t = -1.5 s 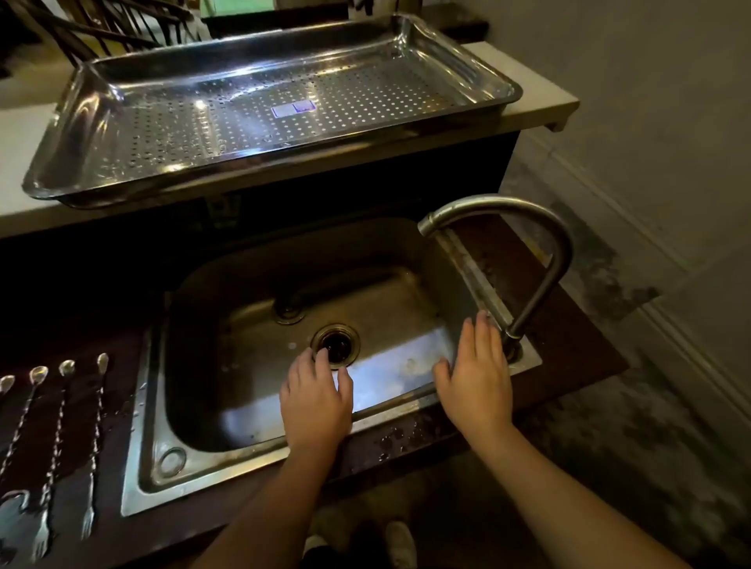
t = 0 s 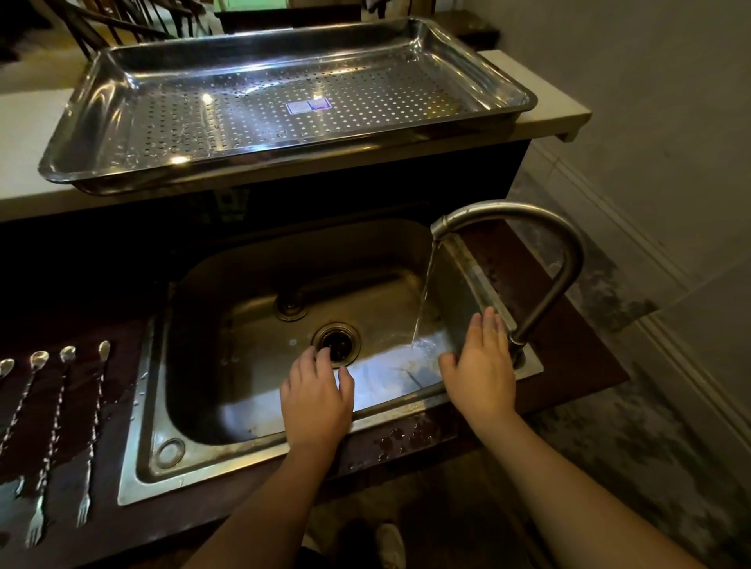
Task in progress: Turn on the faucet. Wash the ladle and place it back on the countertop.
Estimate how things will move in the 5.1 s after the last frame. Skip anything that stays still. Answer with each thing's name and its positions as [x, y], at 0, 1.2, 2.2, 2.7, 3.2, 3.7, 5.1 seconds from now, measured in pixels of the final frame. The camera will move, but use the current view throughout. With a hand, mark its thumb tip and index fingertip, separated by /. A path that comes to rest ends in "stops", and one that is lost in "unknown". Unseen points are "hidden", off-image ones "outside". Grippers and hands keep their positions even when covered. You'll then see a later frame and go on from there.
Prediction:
twisted steel bar spoon with fork end: [94, 432] [94, 432] [100, 424] [93, 425] [99, 401] [194, 360] [343, 319]
metal faucet lever handle: [507, 338] hidden hidden hidden hidden [490, 327] [490, 327]
left hand: [340, 374]/[325, 358] [73, 421]/[67, 413] [85, 429]/[93, 429] [85, 428]/[83, 428] [85, 412]/[88, 414] [172, 362]/[182, 362] [326, 312]/[338, 316]
right hand: [450, 347]/[482, 310] [103, 387]/[122, 349] [88, 397]/[95, 400] [86, 391]/[95, 396] [113, 366]/[111, 382] [225, 331]/[217, 344] [373, 311]/[369, 318]

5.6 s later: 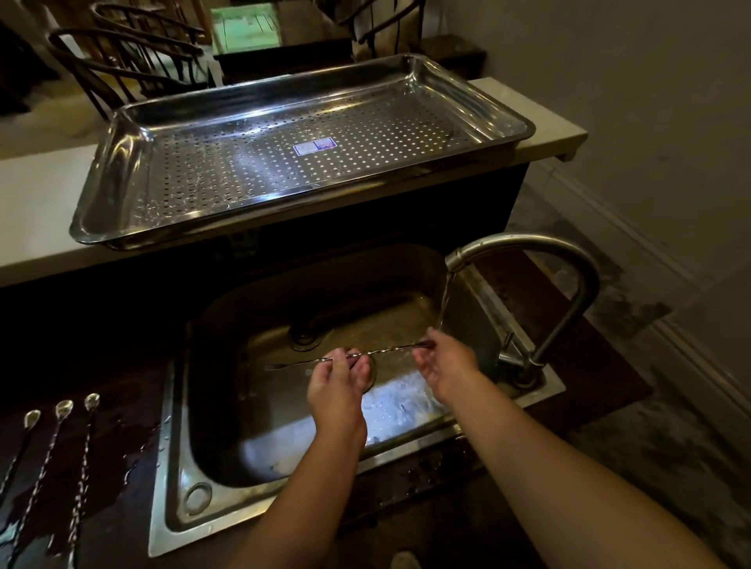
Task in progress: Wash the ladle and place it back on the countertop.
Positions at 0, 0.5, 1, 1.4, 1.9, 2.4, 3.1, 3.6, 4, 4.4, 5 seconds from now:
twisted steel bar spoon with fork end: [356, 354] [368, 359] [418, 344] [467, 330] [506, 325] [475, 331] [302, 378] [187, 421] [122, 467] [122, 474] [115, 477]
left hand: [338, 351]/[346, 352] [355, 356]/[364, 356] [393, 345]/[403, 349] [442, 332]/[453, 335] [463, 324]/[475, 332] [433, 333]/[446, 344] [270, 391]/[274, 389] [164, 452]/[179, 448] [96, 494]/[108, 496] [89, 504]/[107, 502] [86, 492]/[92, 499]
right hand: [425, 332]/[420, 340] [401, 343]/[402, 351] [436, 328]/[431, 339] [463, 325]/[453, 337] [514, 317]/[499, 320] [474, 327]/[459, 330] [302, 380]/[294, 382] [184, 415]/[172, 429] [108, 438]/[115, 455] [111, 443]/[131, 446] [104, 438]/[124, 447]

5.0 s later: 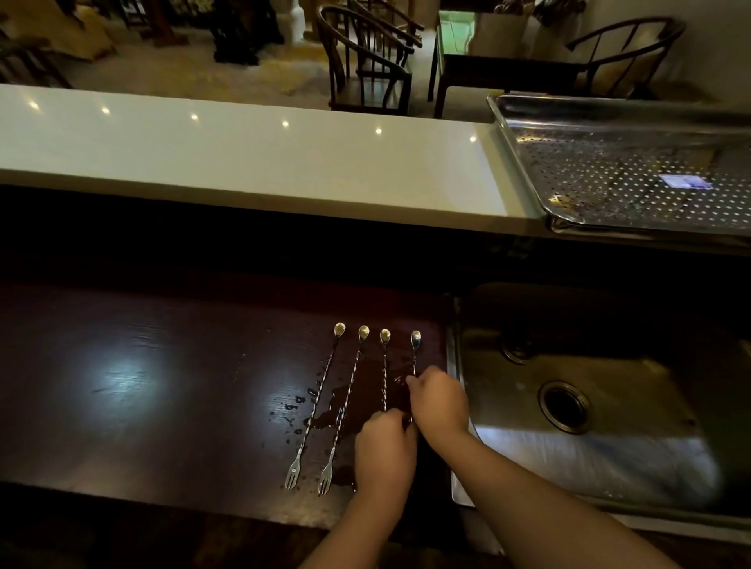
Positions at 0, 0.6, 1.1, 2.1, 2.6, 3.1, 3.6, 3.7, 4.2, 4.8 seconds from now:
twisted steel bar spoon with fork end: [385, 406] [384, 415] [383, 409] [566, 376] [665, 387] [691, 397] [704, 405] [701, 405] [701, 411] [750, 422]
left hand: [411, 418]/[404, 424] [390, 438]/[372, 434] [376, 429]/[369, 430] [553, 372]/[550, 368] [663, 378]/[671, 382] [675, 385]/[685, 391] [694, 392]/[707, 401] [692, 393]/[702, 401] [696, 403]/[708, 408] [744, 417]/outside
right hand: [410, 375]/[419, 390] [377, 382]/[385, 387] [385, 376]/[389, 381] [614, 365]/[609, 371] [707, 386]/[699, 391] [738, 399]/[729, 404] outside outside outside outside

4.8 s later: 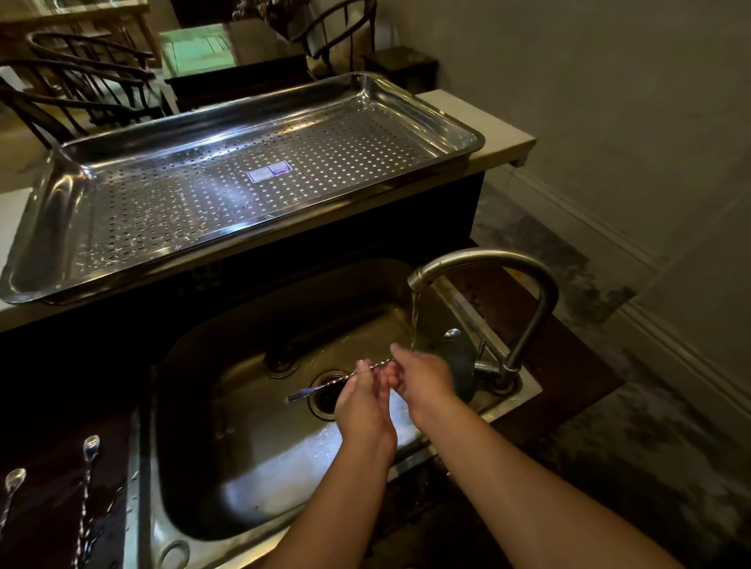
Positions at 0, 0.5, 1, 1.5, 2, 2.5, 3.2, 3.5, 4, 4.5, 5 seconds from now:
twisted steel bar spoon with fork end: [374, 366] [441, 340] [482, 335] [460, 341] [340, 382] [255, 411] [60, 528] [36, 563] [42, 566] [40, 552] [40, 552]
twisted steel bar spoon with fork end: [6, 514] [6, 514] [6, 514] [6, 514] [6, 514] [6, 514] [6, 514] [6, 514] [6, 514] outside outside
left hand: [368, 364]/[378, 366] [426, 341]/[434, 347] [410, 334]/[436, 340] [401, 344]/[419, 349] [318, 388]/[319, 394] [233, 440]/[241, 431] [33, 564]/[55, 558] outside outside outside outside
right hand: [388, 347]/[389, 366] [446, 332]/[434, 347] [489, 323]/[477, 328] [461, 330]/[446, 338] [351, 368]/[342, 382] [258, 393]/[249, 415] [32, 503]/[40, 523] [15, 542]/[29, 564] [20, 547]/[43, 551] outside outside

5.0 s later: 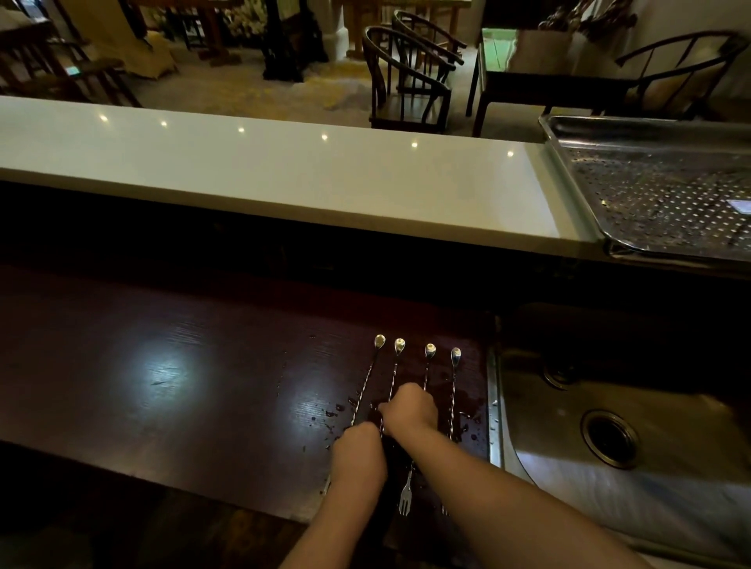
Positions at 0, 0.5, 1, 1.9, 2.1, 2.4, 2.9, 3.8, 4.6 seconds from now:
twisted steel bar spoon with fork end: [384, 421] [390, 410] [480, 410] [696, 426] [724, 434] [729, 436] outside outside outside
left hand: [363, 445]/[368, 440] [373, 430]/[374, 431] [459, 413]/[460, 407] [695, 418]/[711, 428] [717, 425]/[734, 433] [719, 424]/[739, 434] [750, 433]/outside outside outside
right hand: [386, 404]/[389, 412] [393, 387]/[392, 406] [508, 384]/[509, 394] [746, 427]/outside outside outside outside outside outside

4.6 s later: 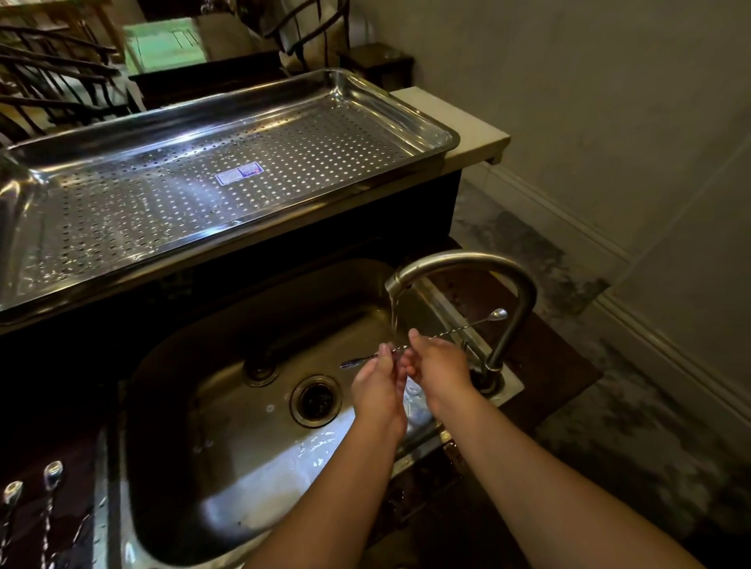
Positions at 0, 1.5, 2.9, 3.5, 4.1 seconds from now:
twisted steel bar spoon with fork end: [422, 340] [300, 398] outside outside outside
left hand: [390, 349]/[400, 353] [273, 419]/[285, 415] outside outside outside
right hand: [410, 334]/[408, 350] [296, 393]/[292, 403] outside outside outside

